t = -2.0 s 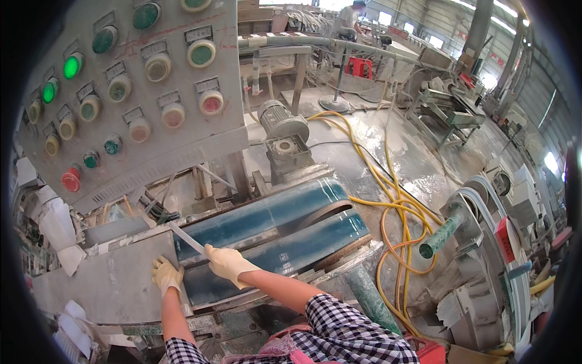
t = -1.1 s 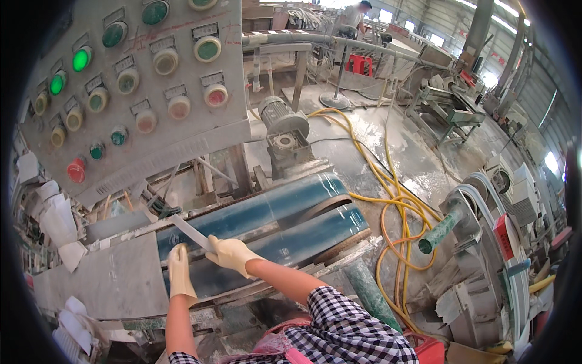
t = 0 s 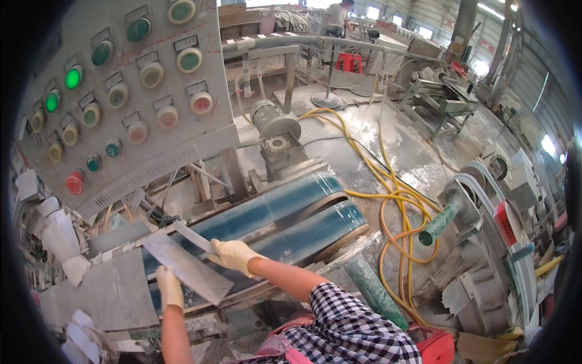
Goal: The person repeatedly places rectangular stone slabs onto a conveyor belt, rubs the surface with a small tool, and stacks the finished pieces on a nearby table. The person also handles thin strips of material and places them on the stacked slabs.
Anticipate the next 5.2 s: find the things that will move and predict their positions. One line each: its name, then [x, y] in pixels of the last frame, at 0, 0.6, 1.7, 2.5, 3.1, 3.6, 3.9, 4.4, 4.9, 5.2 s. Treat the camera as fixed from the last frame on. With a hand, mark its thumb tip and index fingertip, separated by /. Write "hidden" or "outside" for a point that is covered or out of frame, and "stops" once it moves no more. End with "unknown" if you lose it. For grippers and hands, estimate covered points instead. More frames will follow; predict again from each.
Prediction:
bunch of grey rectangular stone slabs: [197, 239] [197, 239] [199, 238] [209, 244] [210, 282] [218, 274] [225, 273] [225, 275] [247, 262] [246, 258]
left hand: [169, 268]/[171, 268] [157, 271]/[150, 267] [153, 272]/[156, 272] [196, 240]/[201, 224] [208, 294]/[194, 279] [179, 290]/[179, 279] [177, 291]/[178, 280] [205, 302]/[185, 287] [228, 293]/[206, 281] [241, 285]/[225, 282]
right hand: [211, 257]/[218, 248] [213, 257]/[219, 244] [212, 252]/[224, 244] [222, 256]/[221, 235] [235, 284]/[214, 271] [245, 271]/[221, 244] [251, 268]/[259, 232] [259, 270]/[252, 237] [281, 257]/[272, 241] [262, 277]/[256, 267]

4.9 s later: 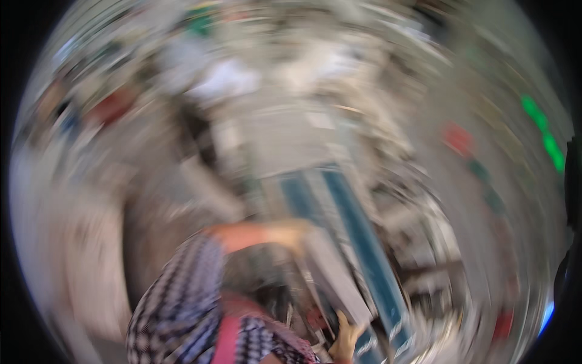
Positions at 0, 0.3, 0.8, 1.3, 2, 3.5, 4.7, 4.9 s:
bunch of grey rectangular stone slabs: [335, 278] [334, 281] [155, 276] [79, 257] [73, 163] [77, 161] [72, 156] [72, 156]
left hand: [299, 255]/[310, 231] [311, 273]/[312, 254] [149, 282]/[155, 273] [82, 282]/[87, 279] [76, 191]/[79, 200] stops
right hand: [340, 313]/[356, 303] [318, 294]/[327, 285] [191, 276]/[203, 274] [98, 225]/[109, 226] [84, 139]/[92, 139] [78, 163]/[87, 169] [88, 122]/[88, 127] [86, 124]/[85, 130]

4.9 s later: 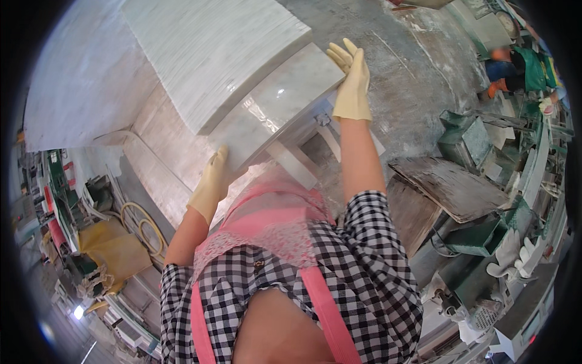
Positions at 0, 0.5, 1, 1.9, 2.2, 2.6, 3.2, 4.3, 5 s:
bunch of grey rectangular stone slabs: [273, 105] [263, 115] [263, 115] [263, 115] [263, 115] [263, 115] [263, 115] hidden hidden
left hand: [224, 143]/[234, 147] [213, 137]/[233, 142] [182, 182]/[198, 180] [215, 196]/[213, 191] [206, 184]/[210, 187] [225, 184]/[227, 173] [237, 213]/[234, 210] [331, 225]/[324, 218] [386, 334]/[387, 332]
right hand: [364, 52]/[345, 42] [332, 119]/[331, 105] [308, 130]/[326, 109] [346, 227]/[346, 224] [329, 255]/[329, 251] [324, 282]/[324, 272] [300, 306]/[299, 301] [292, 325]/[293, 321] [291, 352]/[290, 345]

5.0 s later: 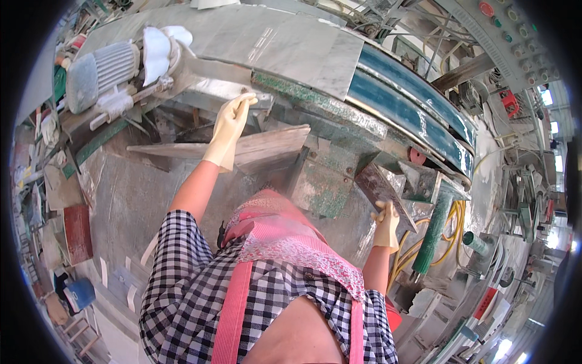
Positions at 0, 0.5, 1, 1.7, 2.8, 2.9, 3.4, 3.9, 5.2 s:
bunch of grey rectangular stone slabs: [340, 64] [340, 64] [346, 67] [354, 56] [333, 36] [334, 41] [334, 42] [323, 37] [341, 42]
left hand: [246, 101]/[252, 96] [287, 56]/[282, 44] [291, 60]/[286, 48] [335, 66]/[324, 42] [327, 38]/[324, 41] [327, 44]/[322, 40] [307, 56]/[305, 33] [297, 32]/[296, 35] [189, 127]/[187, 125]
right hand: [391, 199]/[379, 204] [363, 84]/[373, 78] [360, 63]/[369, 67] [352, 78]/[357, 77] [328, 59]/[337, 60] [327, 69]/[342, 64] [333, 75]/[345, 68] [327, 67]/[335, 60] [341, 45]/[355, 42]

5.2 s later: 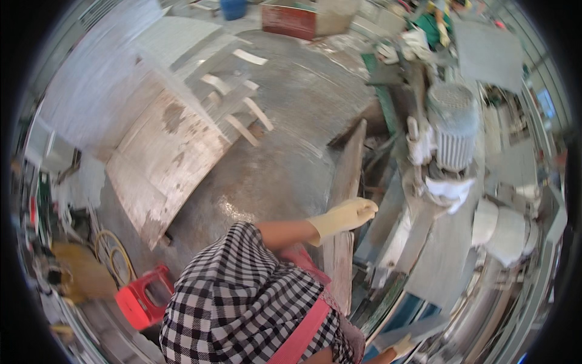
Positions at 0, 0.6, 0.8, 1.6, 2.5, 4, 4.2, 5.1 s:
bunch of grey rectangular stone slabs: [414, 332] [413, 327] [412, 327] [409, 327] [399, 316] [393, 322] [374, 337] [156, 158]
left hand: [374, 215]/[375, 209] [410, 296]/[429, 285] [413, 297]/[435, 282] [420, 313]/[418, 311] [411, 288]/[427, 290] [410, 293]/[416, 285] [402, 316]/[403, 312] [139, 194]/[144, 198]
right hand: [411, 332]/[412, 341] [399, 331]/[400, 340] [397, 331]/[399, 341] [402, 331]/[402, 343] [378, 332]/[390, 333] [376, 340]/[375, 348] [354, 357]/[352, 357] [169, 115]/[174, 118]

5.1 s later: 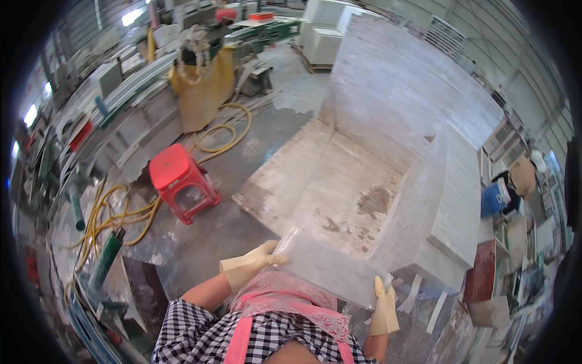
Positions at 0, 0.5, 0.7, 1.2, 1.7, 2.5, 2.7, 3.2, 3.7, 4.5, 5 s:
bunch of grey rectangular stone slabs: [331, 268] [368, 279] [385, 287] [429, 276] [433, 271] [435, 272] [436, 273] [444, 267] [439, 266] stops
left hand: [289, 259]/[286, 247] [345, 247]/[341, 238] [364, 257]/[362, 250] [414, 265]/[407, 252] [420, 263]/[410, 254] [413, 263]/[398, 264] [413, 263]/[397, 264] [418, 273]/[423, 253] [421, 268]/[427, 246] [418, 261]/[415, 235] [411, 233]/[408, 233]
right hand: [378, 278]/[375, 273] [402, 308]/[397, 307] [421, 315]/[417, 313] [459, 289]/[454, 289] [464, 273]/[456, 277] [421, 288]/[411, 290] [423, 286]/[412, 289] [427, 286]/[416, 293] [430, 284]/[424, 294] [464, 306]/[458, 301] [467, 280]/[462, 271]

